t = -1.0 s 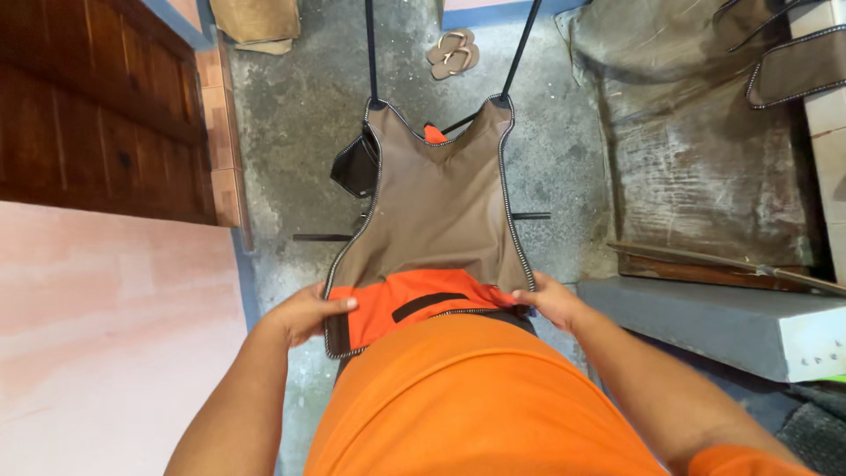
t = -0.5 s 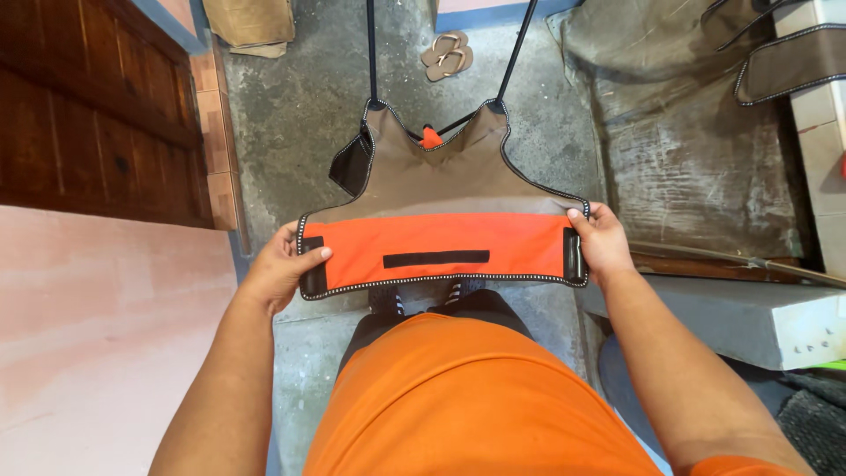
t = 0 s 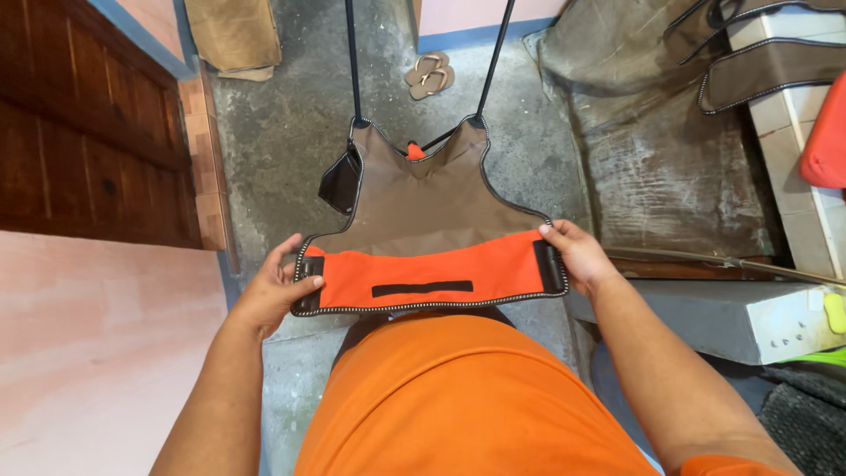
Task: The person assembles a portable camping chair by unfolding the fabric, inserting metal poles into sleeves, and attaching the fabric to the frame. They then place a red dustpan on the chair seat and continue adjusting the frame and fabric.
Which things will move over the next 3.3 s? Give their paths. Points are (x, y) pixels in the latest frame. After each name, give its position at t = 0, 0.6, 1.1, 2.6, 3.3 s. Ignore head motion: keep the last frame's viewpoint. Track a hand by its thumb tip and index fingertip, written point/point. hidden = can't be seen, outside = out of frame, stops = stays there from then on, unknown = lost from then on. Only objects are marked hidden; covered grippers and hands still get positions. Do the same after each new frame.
brown and orange chair fabric: (426, 225) (423, 245) (433, 260) (464, 120) (440, 214)
left hand: (319, 282)/(303, 239) (322, 309)/(319, 294) (347, 306)/(342, 293) (340, 109)/(335, 111) (370, 282)/(370, 277)
right hand: (543, 228)/(541, 233) (532, 280)/(528, 281) (541, 286)/(535, 286) (601, 134)/(602, 134) (544, 280)/(544, 270)

